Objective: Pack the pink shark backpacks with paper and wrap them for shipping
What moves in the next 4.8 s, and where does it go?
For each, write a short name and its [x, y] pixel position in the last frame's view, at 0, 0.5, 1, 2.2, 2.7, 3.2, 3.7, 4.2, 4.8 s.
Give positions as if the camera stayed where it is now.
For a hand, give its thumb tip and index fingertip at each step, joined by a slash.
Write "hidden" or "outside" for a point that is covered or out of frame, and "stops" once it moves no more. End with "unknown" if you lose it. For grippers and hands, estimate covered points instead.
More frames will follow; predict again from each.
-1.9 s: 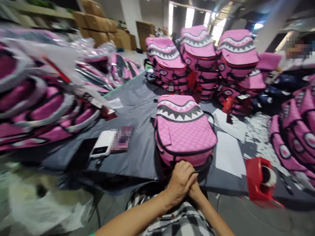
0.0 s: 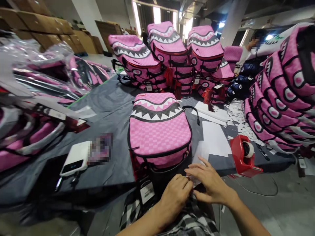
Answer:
pink shark backpack: [160, 133] [160, 131] [160, 131] [160, 132] [160, 134] [157, 136] [162, 134] [161, 135] [158, 123]
white tissue paper sheet: [201, 157] [168, 181] [168, 182] [177, 169] [173, 172] [168, 176] [171, 173] [173, 172] [168, 137]
left hand: [192, 187]/[194, 188] [151, 168]/[149, 177] [158, 172]/[160, 170] [167, 174]/[173, 169] [164, 176]/[166, 173] [162, 176]/[163, 176] [163, 179]/[161, 178] [164, 178]/[164, 175] [152, 145]/[146, 141]
right hand: [194, 187]/[187, 174] [181, 171]/[175, 167] unknown

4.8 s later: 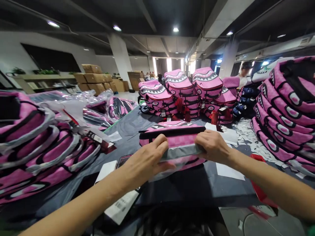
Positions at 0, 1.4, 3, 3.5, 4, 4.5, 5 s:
pink shark backpack: [173, 141] [173, 155] [178, 150] [173, 152] stops
white tissue paper sheet: [181, 152] [183, 197] [180, 195] [178, 196] [180, 194] [178, 202] [190, 194]
left hand: [171, 158]/[167, 154] [168, 197]/[169, 193] unknown
right hand: [191, 152]/[197, 149] [194, 183]/[189, 182] [187, 180]/[180, 186] [187, 181]/[188, 183] [188, 180]/[188, 181] [197, 194]/[195, 196] [195, 179]/[197, 186]

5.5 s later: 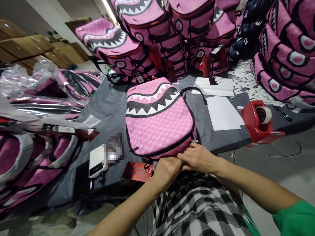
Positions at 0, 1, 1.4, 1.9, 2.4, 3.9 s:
pink shark backpack: [159, 120] [159, 125] [155, 124] [159, 124] [157, 126] [165, 122]
white tissue paper sheet: [181, 164] [178, 166] [187, 163] [198, 152] stops
left hand: [184, 164]/[180, 167] [112, 157]/[111, 153] [173, 170]/[175, 163] [195, 159]/[194, 169] [190, 163]/[193, 161] [194, 161]/[199, 158]
right hand: [180, 164]/[182, 158] [190, 155]/[185, 153] [191, 157]/[184, 154] [221, 151]/[218, 143] [274, 123]/[269, 132] [188, 161]/[192, 158]

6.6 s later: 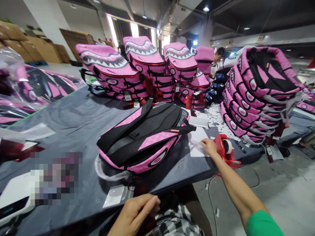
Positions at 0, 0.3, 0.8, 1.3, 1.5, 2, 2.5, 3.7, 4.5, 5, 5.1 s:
pink shark backpack: [144, 139] [144, 139] [144, 139] [152, 135] stops
white tissue paper sheet: [198, 142] [196, 152] [185, 193] [169, 198] [174, 178] [170, 178] [150, 193] [148, 199] [157, 186] [161, 187] [161, 187]
left hand: [162, 196]/[162, 210] [195, 180]/[191, 160] [173, 183]/[174, 184] [137, 174]/[132, 174] [136, 182]/[142, 177] [147, 187]/[151, 180] [130, 189]/[123, 187] unknown
right hand: [202, 142]/[200, 143] [189, 166]/[189, 170] [185, 168]/[189, 172] [163, 180]/[175, 182] [158, 158]/[169, 162] [142, 171]/[148, 178] [138, 177]/[143, 178] [134, 180]/[134, 184] [137, 184]/[136, 173] [136, 174]/[140, 177] [136, 177]/[139, 180]

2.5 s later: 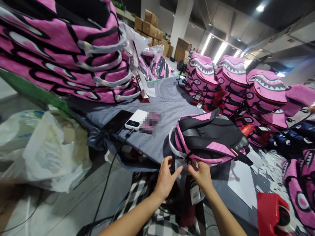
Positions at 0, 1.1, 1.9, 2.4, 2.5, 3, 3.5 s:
white tissue paper sheet: [190, 184] [185, 186] [197, 184] [200, 187] [201, 188] [203, 187] [192, 179]
right hand: [189, 164]/[189, 167] [184, 162]/[182, 165] [187, 168]/[190, 160] [189, 160]/[189, 164] [188, 162]/[187, 166] [189, 163]/[188, 167] [192, 163]/[189, 168]

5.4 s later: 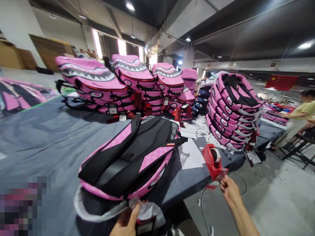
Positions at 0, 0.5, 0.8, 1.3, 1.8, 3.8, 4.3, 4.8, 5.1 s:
pink shark backpack: [130, 161] [139, 153] [139, 153] [139, 153] [141, 153] [154, 155] [153, 156] [151, 158] [148, 159]
left hand: [139, 200]/[136, 201] [141, 199]/[138, 206] [140, 200]/[139, 204] [133, 201]/[140, 196] [134, 200]/[141, 197] [126, 116]/[125, 121] [115, 131]/[115, 136] [116, 108]/[116, 112] [142, 110]/[140, 114]
right hand: [224, 171]/[227, 179] [137, 200]/[143, 203] [132, 197]/[140, 198] [146, 193]/[143, 195] [142, 199]/[143, 196] [151, 141]/[148, 138] [119, 142]/[123, 146] [124, 119]/[120, 118] [139, 172]/[134, 178]

